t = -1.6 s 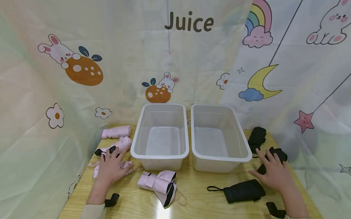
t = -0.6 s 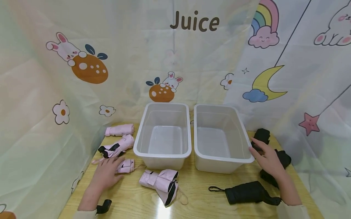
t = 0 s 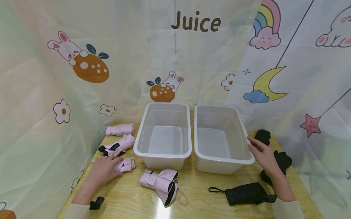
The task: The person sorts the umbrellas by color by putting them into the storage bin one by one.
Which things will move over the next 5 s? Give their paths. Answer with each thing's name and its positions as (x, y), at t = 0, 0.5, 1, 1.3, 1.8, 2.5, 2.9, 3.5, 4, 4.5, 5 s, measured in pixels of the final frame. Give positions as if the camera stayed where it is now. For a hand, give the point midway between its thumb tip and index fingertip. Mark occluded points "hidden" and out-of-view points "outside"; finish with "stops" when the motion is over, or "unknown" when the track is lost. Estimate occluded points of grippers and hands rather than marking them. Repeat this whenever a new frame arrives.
rolled pink umbrella: (118, 166) (118, 166) (116, 166) (110, 158) (112, 138) (143, 118) (161, 115) (169, 119) (171, 124) (172, 127) (171, 128)
left hand: (123, 167) (122, 167) (119, 167) (113, 160) (114, 140) (148, 119) (165, 116) (173, 119) (177, 124) (176, 127) (173, 129)

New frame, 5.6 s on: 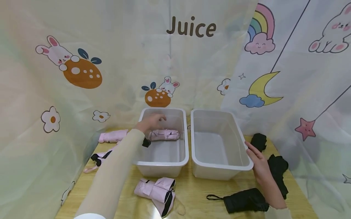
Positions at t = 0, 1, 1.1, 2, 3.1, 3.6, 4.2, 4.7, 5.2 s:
pink umbrella with black folds: (105, 156) (105, 156) (105, 156) (112, 154) (109, 157) (105, 148) (132, 130) (154, 124) (164, 134)
left hand: (165, 124) (106, 140) (105, 142) (122, 150) (123, 151) (118, 143) (147, 126) (167, 124) (175, 134)

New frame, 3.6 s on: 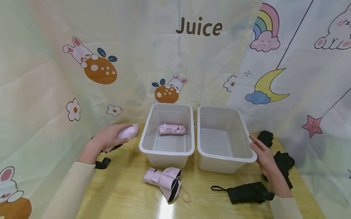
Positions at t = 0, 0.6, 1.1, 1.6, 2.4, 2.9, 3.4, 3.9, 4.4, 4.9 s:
pink umbrella with black folds: (120, 137) (144, 121) (164, 117) (172, 127) (174, 132) (174, 133) (174, 135) (173, 136) stops
left hand: (130, 134) (156, 119) (175, 118) (183, 128) (185, 135) (184, 136) (184, 137) (182, 137) (182, 137) (183, 131)

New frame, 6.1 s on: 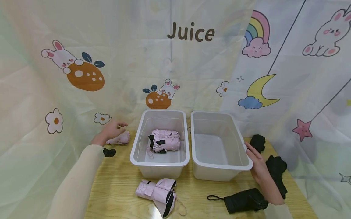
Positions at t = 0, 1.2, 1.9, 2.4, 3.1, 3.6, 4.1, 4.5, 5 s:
rolled pink umbrella: (117, 139) (120, 139) (122, 142) (118, 138) (129, 120) (155, 114) (165, 118) (165, 123) (166, 124)
left hand: (127, 127) (125, 141) (130, 142) (127, 137) (136, 121) (161, 116) (171, 121) (171, 124) (173, 126)

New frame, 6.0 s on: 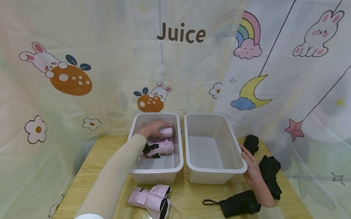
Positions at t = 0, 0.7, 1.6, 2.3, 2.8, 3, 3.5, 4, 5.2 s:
loosely folded pink umbrella with black lining: (151, 199) (151, 199) (151, 199) (151, 199) (151, 199) (151, 199) (152, 202) (152, 201) (156, 180)
left hand: (169, 133) (168, 135) (165, 128) (146, 144) (156, 201) (158, 205) (161, 211) (161, 208) (164, 186)

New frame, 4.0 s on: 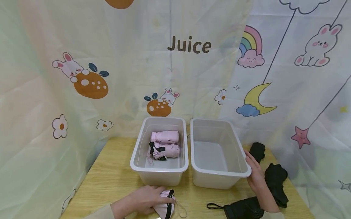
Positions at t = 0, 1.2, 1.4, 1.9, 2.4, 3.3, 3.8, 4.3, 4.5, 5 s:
loosely folded pink umbrella with black lining: (158, 201) (163, 177) (163, 162) (162, 135) (165, 133) (165, 140) stops
left hand: (166, 207) (170, 181) (170, 165) (169, 140) (173, 137) (170, 141) (173, 145) (171, 143) stops

